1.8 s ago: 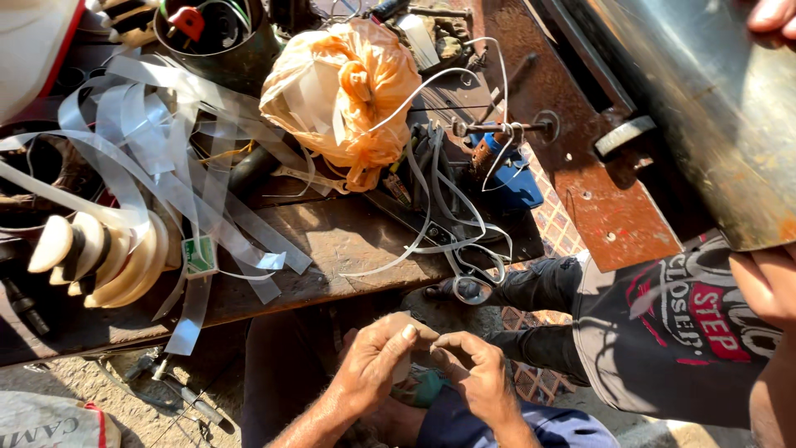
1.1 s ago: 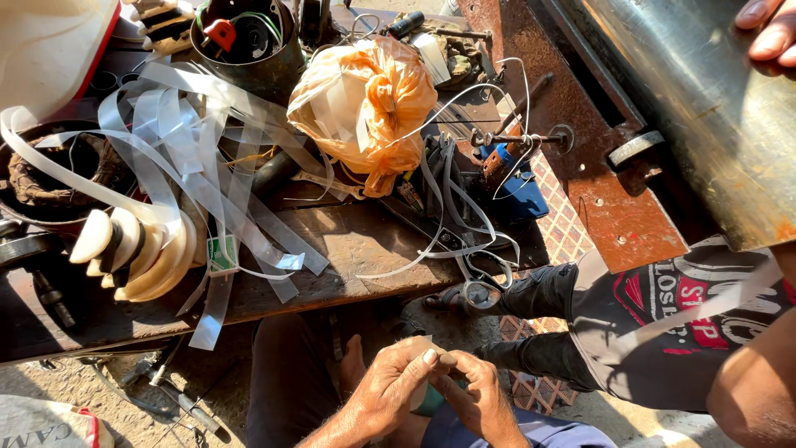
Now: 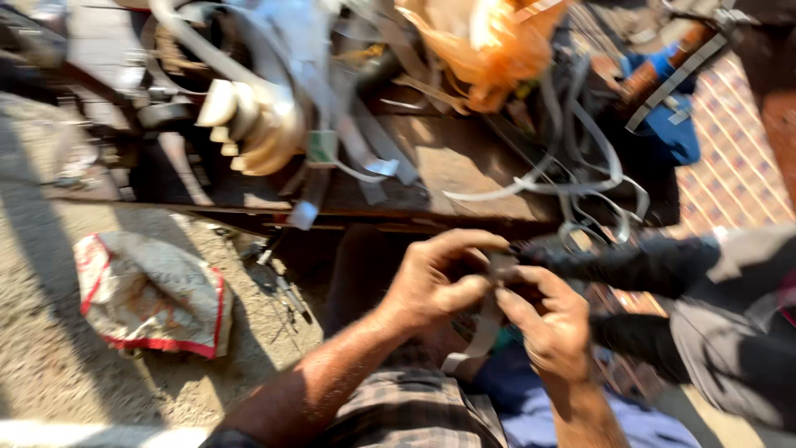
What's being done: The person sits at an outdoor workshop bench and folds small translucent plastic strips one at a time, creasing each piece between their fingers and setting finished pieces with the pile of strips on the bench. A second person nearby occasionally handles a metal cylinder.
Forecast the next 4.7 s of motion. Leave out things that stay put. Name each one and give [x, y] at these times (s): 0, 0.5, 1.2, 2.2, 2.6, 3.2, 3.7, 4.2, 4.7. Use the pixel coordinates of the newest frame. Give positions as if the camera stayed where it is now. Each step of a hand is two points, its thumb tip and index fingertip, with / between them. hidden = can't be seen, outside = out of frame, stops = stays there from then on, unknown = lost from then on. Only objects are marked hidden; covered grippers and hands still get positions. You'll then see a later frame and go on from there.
translucent plastic strip: [486, 324] [500, 326] [500, 350] [457, 322] [432, 356] [468, 347] [484, 337] [505, 348] [496, 310]
left hand: [485, 283]/[500, 245] [487, 294]/[498, 282] [486, 330]/[496, 303] [441, 303]/[439, 288] [458, 319]/[448, 311] [467, 324]/[472, 328] [460, 356]/[466, 335] [484, 372]/[482, 356] [486, 334]/[485, 307]
right hand: [505, 297]/[501, 279] [516, 283]/[512, 266] [509, 321]/[515, 304] [478, 286]/[476, 273] [474, 295]/[476, 291] [525, 322]/[496, 302] [517, 347]/[497, 319] [505, 343]/[504, 331] [502, 322]/[494, 322]

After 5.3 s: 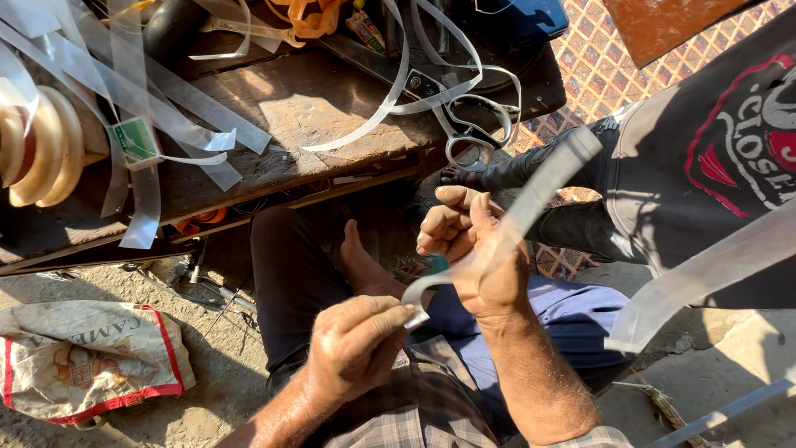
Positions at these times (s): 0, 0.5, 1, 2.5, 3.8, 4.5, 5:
translucent plastic strip: [498, 243] [418, 201] [389, 266] [403, 303] hidden [395, 330] [397, 351]
left hand: [407, 325]/[407, 309] [427, 363]/[423, 328] [350, 214]/[335, 174] [400, 292]/[394, 264] [390, 273]/[380, 270] [405, 293]/[396, 288] [414, 309]/[399, 304]
right hand: [492, 195]/[442, 193] [430, 219]/[428, 193] [405, 299]/[409, 259] [414, 286]/[414, 265] [398, 266]/[401, 263] [411, 298]/[410, 286] [422, 299]/[419, 283]

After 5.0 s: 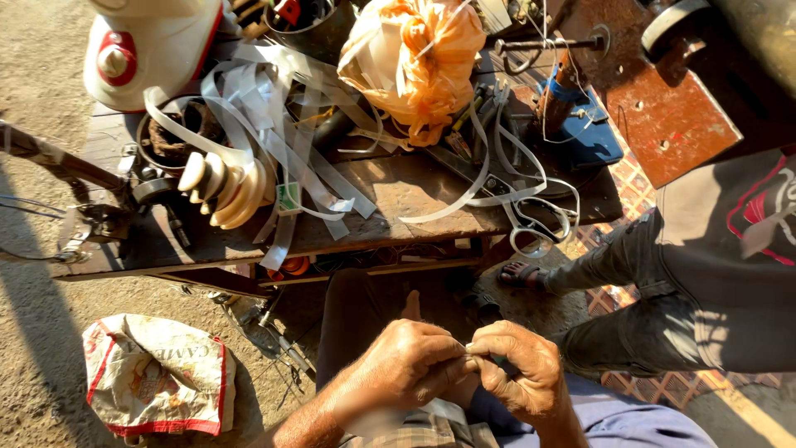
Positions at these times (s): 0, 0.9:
translucent plastic strip: [445, 408] [443, 331]
left hand: [467, 372]/[453, 366] [436, 314]/[434, 308]
right hand: [475, 363]/[475, 348] [474, 339]/[469, 340]

